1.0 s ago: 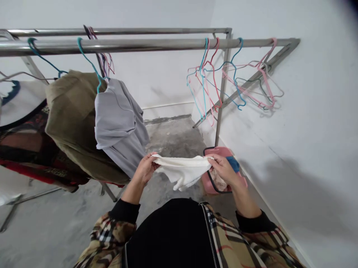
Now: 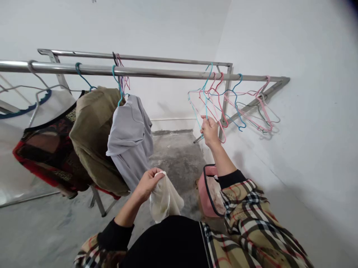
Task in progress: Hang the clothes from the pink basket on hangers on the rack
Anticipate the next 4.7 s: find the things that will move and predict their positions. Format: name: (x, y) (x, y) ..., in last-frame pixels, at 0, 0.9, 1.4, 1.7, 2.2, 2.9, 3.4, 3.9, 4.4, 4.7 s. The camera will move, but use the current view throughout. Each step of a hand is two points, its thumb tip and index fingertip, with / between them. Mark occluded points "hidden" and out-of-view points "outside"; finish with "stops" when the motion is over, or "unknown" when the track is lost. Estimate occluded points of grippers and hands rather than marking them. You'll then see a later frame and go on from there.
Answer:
plain white top: (164, 199) (159, 179) (172, 191) (173, 187) (168, 186) (172, 185) (176, 182) (197, 183) (196, 175) (192, 149)
turquoise hanger: (201, 104) (196, 152) (193, 183) (191, 174) (191, 165) (174, 165) (177, 165) (187, 155) (194, 141) (191, 103)
left hand: (167, 173)/(163, 176) (163, 159)/(161, 162) (177, 173)/(178, 170) (173, 172)/(176, 168) (166, 165)/(166, 161) (153, 171)/(154, 168) (155, 170)/(155, 168) (153, 170)/(153, 164) (146, 163)/(145, 159) (155, 171)/(155, 165)

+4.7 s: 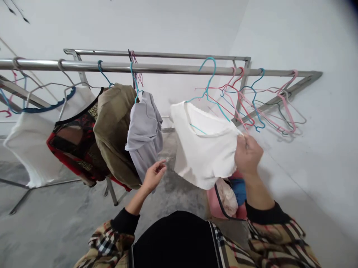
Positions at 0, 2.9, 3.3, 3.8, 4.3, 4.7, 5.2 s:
plain white top: (204, 147) (168, 127) stops
turquoise hanger: (207, 100) (171, 95) stops
white lace top: (226, 197) (254, 169) (239, 191) (225, 188) (215, 199) (198, 206) (208, 185)
light pink hanger: (224, 100) (224, 100) (224, 100) (224, 100) (226, 104) (224, 102) (249, 183)
left hand: (167, 168)/(166, 161) (231, 171)/(223, 168) (224, 184)/(219, 175) (178, 172)/(179, 163) (197, 177)/(193, 176) (192, 182)/(193, 179) (189, 162)/(189, 159)
right hand: (240, 137)/(235, 136) (237, 185)/(231, 184) (223, 173)/(218, 168) (234, 172)/(227, 170) (236, 132)/(239, 125) (245, 130)/(238, 130) (262, 197)/(256, 191)

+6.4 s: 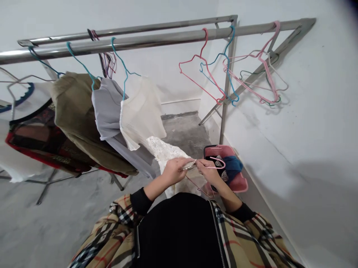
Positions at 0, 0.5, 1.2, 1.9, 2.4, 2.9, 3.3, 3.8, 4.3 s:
white lace top: (172, 162) (172, 160) (175, 159) (185, 168) (175, 171) (177, 166) (178, 166) (179, 167) (176, 166)
light pink hanger: (199, 173) (199, 168) (195, 169) (186, 161) (189, 156) (178, 151) (172, 150) (172, 155) (165, 151)
left hand: (185, 168)/(193, 160) (162, 145)/(166, 137) (183, 164)/(191, 156) (177, 156)/(181, 153) (169, 151)/(176, 147) (157, 151)/(161, 146) (152, 154)/(155, 149) (150, 158)/(155, 153) (150, 156)/(151, 152)
right hand: (196, 162)/(192, 166) (205, 161)/(201, 165) (189, 160)/(189, 168) (205, 156)/(202, 159) unknown

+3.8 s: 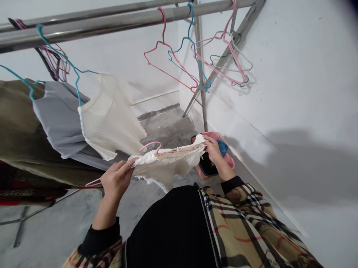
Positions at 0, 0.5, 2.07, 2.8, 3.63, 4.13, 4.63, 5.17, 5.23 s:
white lace top: (169, 164) (166, 164) (190, 155) (144, 102) (115, 132) stops
light pink hanger: (157, 155) (148, 152) (173, 127) (103, 47) hidden hidden hidden hidden hidden
black top with white lace collar: (207, 165) (207, 165) (207, 165) (207, 165) (207, 165) (207, 165) (203, 158) stops
left hand: (132, 164)/(136, 158) (131, 163)/(132, 158) (140, 140)/(130, 130) (158, 159)/(156, 151) (192, 159)/(193, 157) (192, 164)/(192, 163) (190, 168)/(189, 169) (205, 150)/(204, 155) (206, 150)/(204, 155)
right hand: (203, 143)/(201, 137) (199, 145)/(195, 136) (219, 139)/(216, 141) (144, 96)/(137, 82) (215, 161)/(215, 158) unknown

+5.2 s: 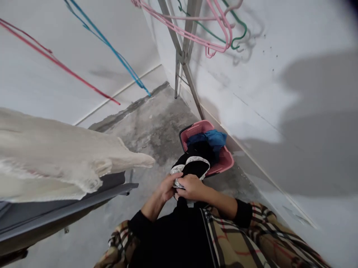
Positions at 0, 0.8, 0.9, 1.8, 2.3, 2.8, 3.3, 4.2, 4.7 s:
black top with white lace collar: (192, 164) (87, 217) (77, 222) (87, 242) (110, 209) (136, 205) (131, 228) (98, 249) (97, 234)
coral red hanger: (56, 63) (56, 63) (56, 63) (56, 63) (56, 63) (56, 63) (56, 63) outside (126, 194)
left hand: (184, 171)/(185, 173) outside outside (56, 250)/(48, 224) (16, 255)/(38, 231) (113, 213)/(108, 197) (111, 220)/(114, 204) outside/(83, 248) (41, 258)/(65, 235)
right hand: (174, 188)/(174, 183) (108, 199)/(113, 190) (91, 200)/(100, 191) outside (133, 203)/(129, 181) (97, 231)/(105, 210) outside/(60, 257) (12, 81)/(29, 85) (146, 242)/(144, 227)

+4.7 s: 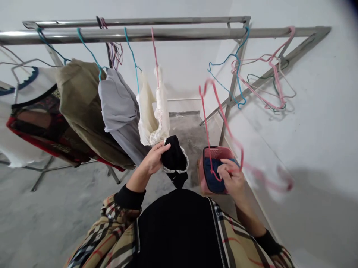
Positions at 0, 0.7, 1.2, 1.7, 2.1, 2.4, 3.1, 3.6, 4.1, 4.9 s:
black top with white lace collar: (175, 160) (189, 163) (191, 169) (187, 165) (193, 164) (191, 167) (185, 168) (206, 172) (220, 155) (181, 103)
coral red hanger: (224, 138) (206, 167) (207, 157) (202, 152) (191, 150) (188, 151) (186, 153) (193, 149) (213, 108) (184, 62)
left hand: (172, 145)/(173, 145) (199, 163)/(198, 164) (188, 157)/(189, 156) (182, 154)/(182, 152) (172, 154)/(173, 150) (169, 156)/(169, 149) (166, 154)/(167, 151) (168, 148)/(173, 144) (172, 157)/(176, 147) (170, 162)/(175, 157)
right hand: (222, 168)/(221, 161) (208, 166)/(204, 174) (216, 156)/(217, 155) (209, 159)/(207, 157) (223, 161)/(223, 160) (226, 161)/(226, 158) (220, 175)/(215, 166) (234, 173)/(227, 173) (248, 128)/(249, 118) (188, 97)/(189, 85)

